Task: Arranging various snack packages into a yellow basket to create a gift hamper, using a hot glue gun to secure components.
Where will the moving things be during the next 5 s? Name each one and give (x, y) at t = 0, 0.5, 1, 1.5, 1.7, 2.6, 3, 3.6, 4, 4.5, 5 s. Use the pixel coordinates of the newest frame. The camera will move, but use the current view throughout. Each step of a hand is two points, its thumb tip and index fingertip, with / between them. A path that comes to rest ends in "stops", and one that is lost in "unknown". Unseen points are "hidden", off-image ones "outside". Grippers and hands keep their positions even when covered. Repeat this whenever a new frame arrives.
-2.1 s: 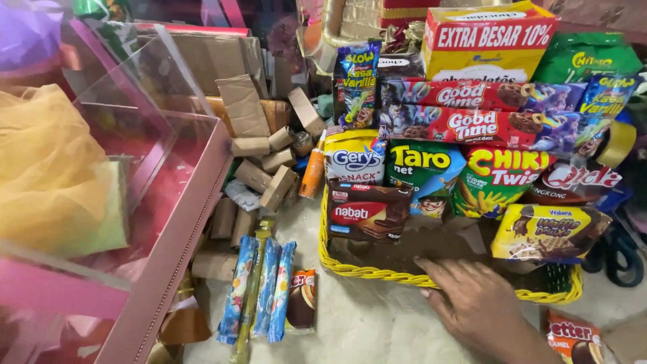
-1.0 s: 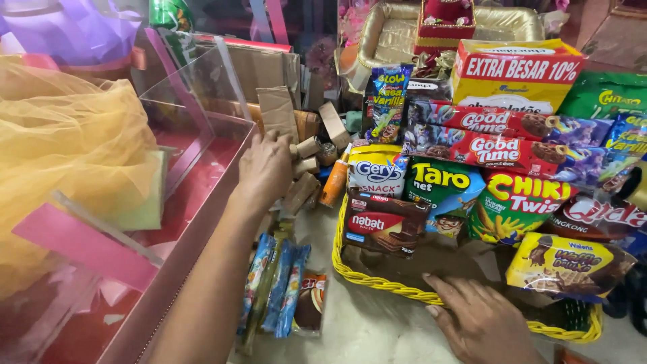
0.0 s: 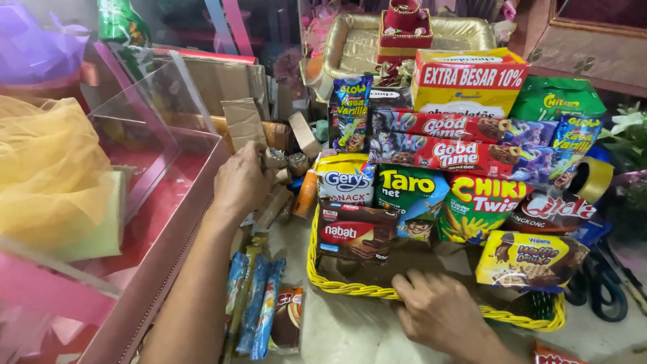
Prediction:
short rolled cardboard tube: (274, 159) (292, 169) (309, 168) (236, 139) (203, 248) (250, 362) (283, 250) (299, 257) stops
short rolled cardboard tube: (245, 194) (245, 194) (245, 194) (245, 194) (245, 194) (245, 194) (245, 194) hidden hidden hidden (368, 245)
long blue snack stick packet: (236, 285) (236, 285) (247, 302) (250, 275) stops
left hand: (268, 170)/(259, 154) (292, 188)/(283, 157) (302, 188)/(305, 154) (237, 158)/(228, 113) (216, 281)/(214, 224) outside/(251, 340) (287, 260)/(275, 228) (270, 202)/(257, 190) (249, 189)/(235, 180) (261, 196)/(245, 181) (365, 259)/(369, 222)
right hand: (405, 302)/(407, 290) (396, 299)/(409, 290) (395, 307)/(402, 285) (383, 312)/(389, 279) (349, 343)/(347, 323) (317, 357)/(291, 344) (340, 354)/(324, 338) (337, 353)/(325, 339) (338, 357)/(325, 339) stops

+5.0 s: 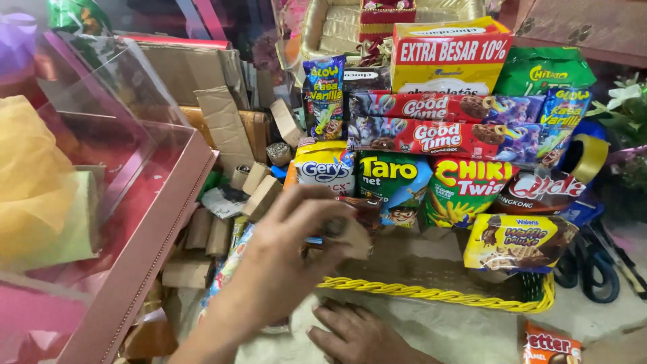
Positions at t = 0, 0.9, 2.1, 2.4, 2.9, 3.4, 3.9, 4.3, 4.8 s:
orange Better biscuit packet: (552, 346) (545, 355) (542, 340) (569, 350) (549, 339) (464, 257) (455, 235) (460, 226) (463, 225)
orange Better biscuit packet: (275, 302) (275, 302) (275, 302) (288, 299) (298, 319) (304, 335) (368, 239) (410, 227) (410, 229)
short rolled cardboard tube: (346, 236) (419, 250) (419, 260) stops
left hand: (341, 250)/(344, 213) (423, 271)/(424, 246) (277, 299)/(268, 276) (308, 339)/(273, 276) (302, 337)/(302, 304) (303, 334)/(309, 303) (365, 249)/(358, 215) (412, 234)/(414, 203) (406, 233)/(405, 208)
right hand: (324, 349)/(314, 328) outside/(553, 323) (541, 352)/(536, 337) (554, 353)/(564, 341) (571, 334)/(558, 307) (491, 249)/(469, 226) (477, 224)/(457, 204) stops

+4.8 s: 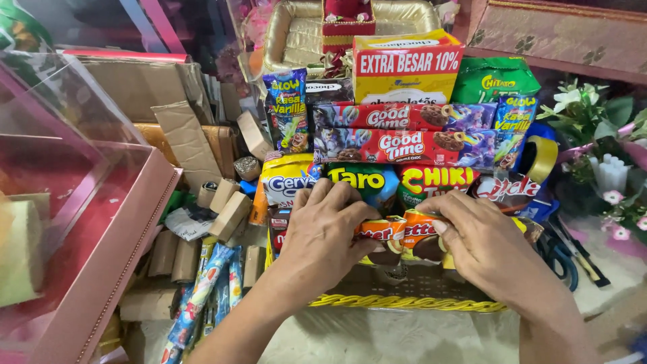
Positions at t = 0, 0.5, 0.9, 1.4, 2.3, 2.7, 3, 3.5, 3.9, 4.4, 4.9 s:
orange Better biscuit packet: (428, 238) (421, 240) (434, 224) (429, 359) (413, 355) stops
orange Better biscuit packet: (380, 242) (382, 244) (399, 249) (378, 362) (365, 357) stops
short rolled cardboard tube: (392, 271) (392, 271) (392, 271) (392, 271) (385, 271) (374, 271) (368, 269) stops
long taped cardboard roll: (231, 215) (231, 215) (231, 215) (231, 215) (231, 215) (231, 215) (231, 215) (231, 215) (231, 215) (222, 227) (224, 236)
left hand: (376, 246)/(374, 220) (377, 244)/(384, 216) (392, 262)/(396, 232) outside/(363, 344) (356, 361)/(348, 337) (331, 360)/(332, 338) (285, 341)/(283, 326) (202, 307)/(190, 285) (231, 246)/(211, 227) (212, 242)/(197, 222) (224, 207)/(207, 187)
right hand: (441, 231)/(424, 210) (440, 233)/(423, 213) (461, 222)/(441, 200) (448, 358)/(428, 334) (389, 294)/(383, 258) (377, 286)/(371, 262) (367, 284)/(369, 259) (363, 283)/(362, 257) (360, 287)/(365, 248) (375, 286)/(376, 244) (399, 283)/(394, 239)

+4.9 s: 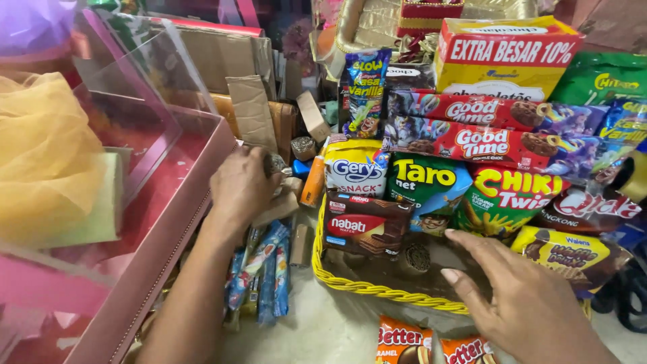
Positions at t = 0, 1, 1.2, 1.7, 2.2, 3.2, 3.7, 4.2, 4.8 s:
short rolled cardboard tube: (275, 167) (449, 290) (412, 300) (348, 304) (282, 214) (305, 212) stops
thick rolled cardboard tube: (200, 261) (200, 261) (200, 261) (210, 259) (219, 258) (464, 277) (455, 273) (478, 271) (472, 302)
long taped cardboard roll: (276, 208) (287, 205) (288, 195) (268, 195) stops
left hand: (280, 180)/(265, 159) (289, 214)/(289, 188) (288, 216)/(273, 190) (225, 228)/(222, 212) (208, 275)/(211, 242) (423, 299)/(429, 270) (413, 281)/(413, 257) (425, 296)/(423, 255) (489, 338)/(487, 273)
right hand: (456, 281)/(454, 235) (452, 314)/(438, 262) (417, 328)/(397, 279) (346, 330)/(328, 292) (296, 263)/(276, 206) (470, 293)/(466, 254) (459, 286)/(462, 261) (490, 290)/(491, 251) (496, 320)/(469, 281)

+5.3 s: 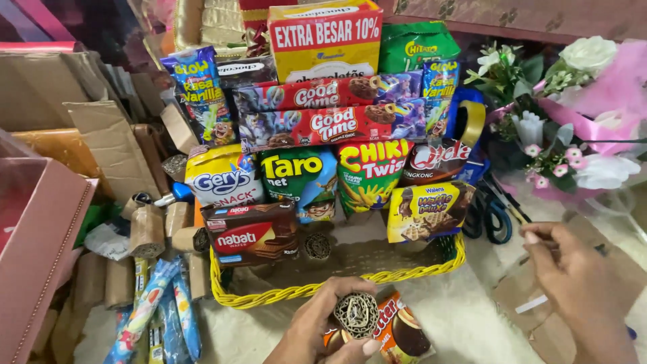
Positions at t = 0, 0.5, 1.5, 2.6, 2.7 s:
thick rolled cardboard tube: (356, 314) (355, 315) (366, 317) (387, 333) (390, 334)
yellow and black utility knife: (514, 209) (521, 230) (535, 266) (439, 279) (455, 312)
left hand: (369, 341)/(372, 292) (359, 330)/(368, 299) (378, 349)/(379, 294) outside/(406, 314) outside/(404, 320)
right hand: (530, 245)/(525, 234) (515, 230)/(523, 212) (556, 300)/(543, 283) (459, 320)/(443, 322) (477, 351)/(459, 331)

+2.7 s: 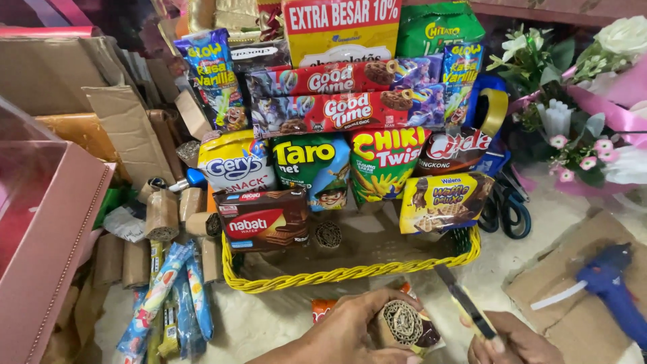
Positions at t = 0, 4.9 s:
thick rolled cardboard tube: (398, 325) (463, 328)
yellow and black utility knife: (466, 303) (481, 358)
left hand: (408, 362)/(413, 311) (464, 349)/(458, 312)
right hand: (488, 343)/(470, 322) outside

